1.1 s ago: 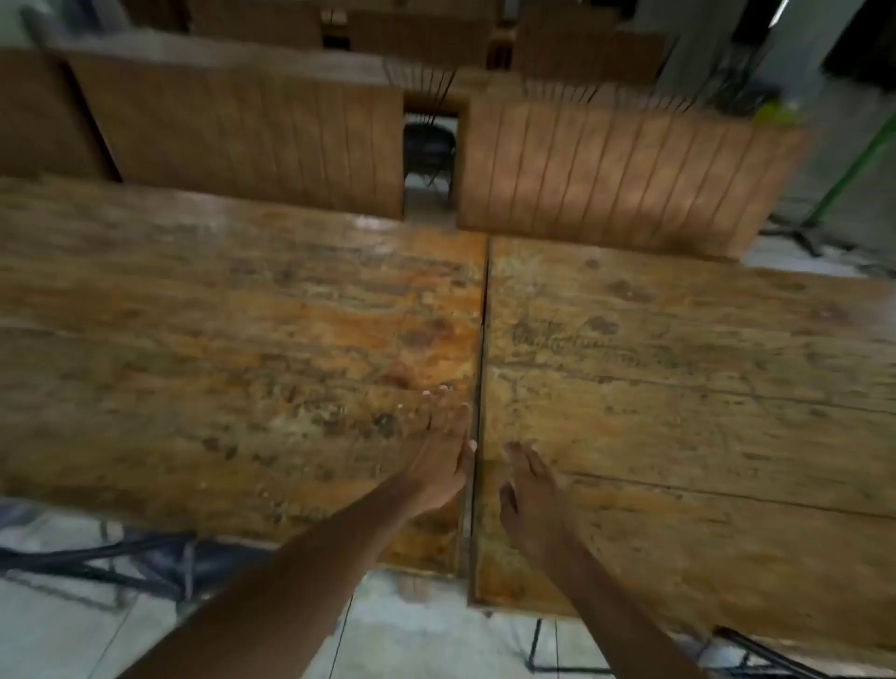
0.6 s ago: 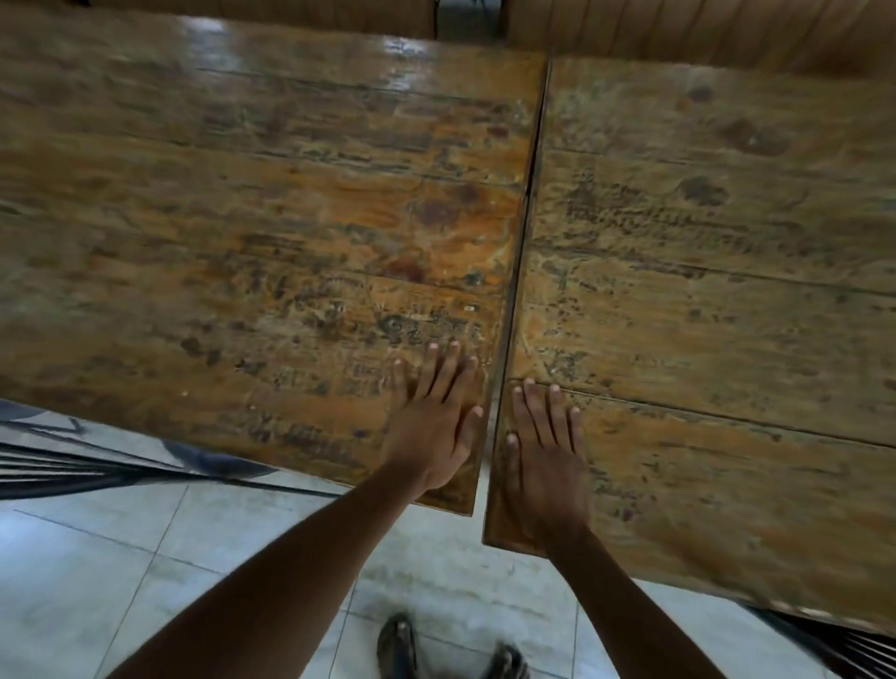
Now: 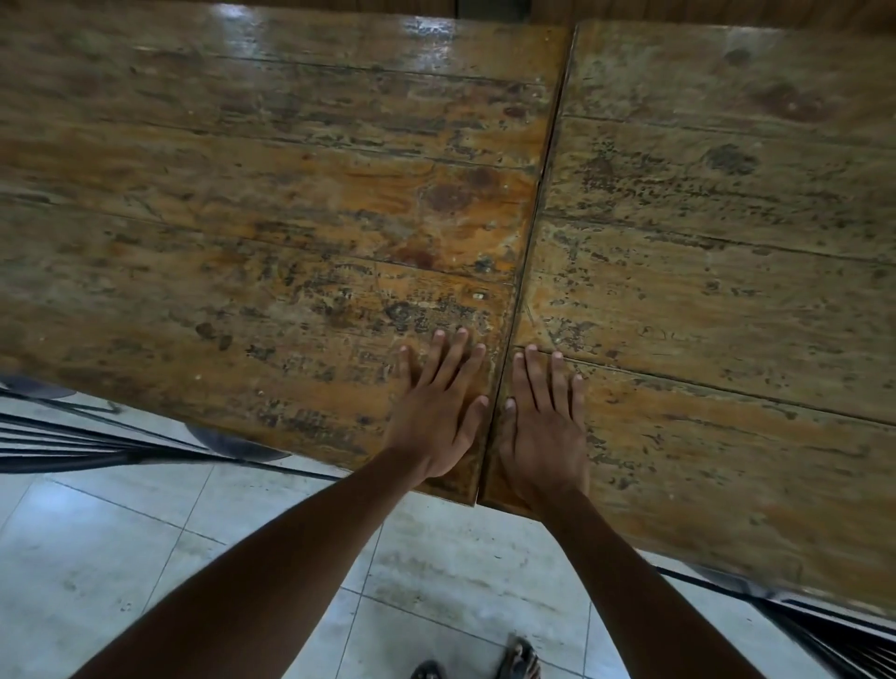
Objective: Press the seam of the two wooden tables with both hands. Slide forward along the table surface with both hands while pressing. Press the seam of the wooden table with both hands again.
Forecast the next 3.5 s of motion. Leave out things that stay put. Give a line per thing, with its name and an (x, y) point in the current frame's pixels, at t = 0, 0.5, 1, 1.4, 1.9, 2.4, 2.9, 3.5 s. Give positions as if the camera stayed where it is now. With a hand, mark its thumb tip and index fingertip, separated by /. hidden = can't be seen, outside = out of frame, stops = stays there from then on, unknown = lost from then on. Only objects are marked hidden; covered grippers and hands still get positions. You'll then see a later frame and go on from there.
worn wooden table: (721, 301) (766, 343) hidden hidden hidden hidden hidden hidden
worn wooden table: (252, 224) (119, 213) (119, 213) (119, 213) (119, 213) (119, 213) outside outside
left hand: (484, 395)/(477, 346) (398, 437)/(390, 387) outside outside outside outside outside outside
right hand: (512, 400)/(525, 356) (416, 433)/(432, 386) outside outside outside outside outside outside

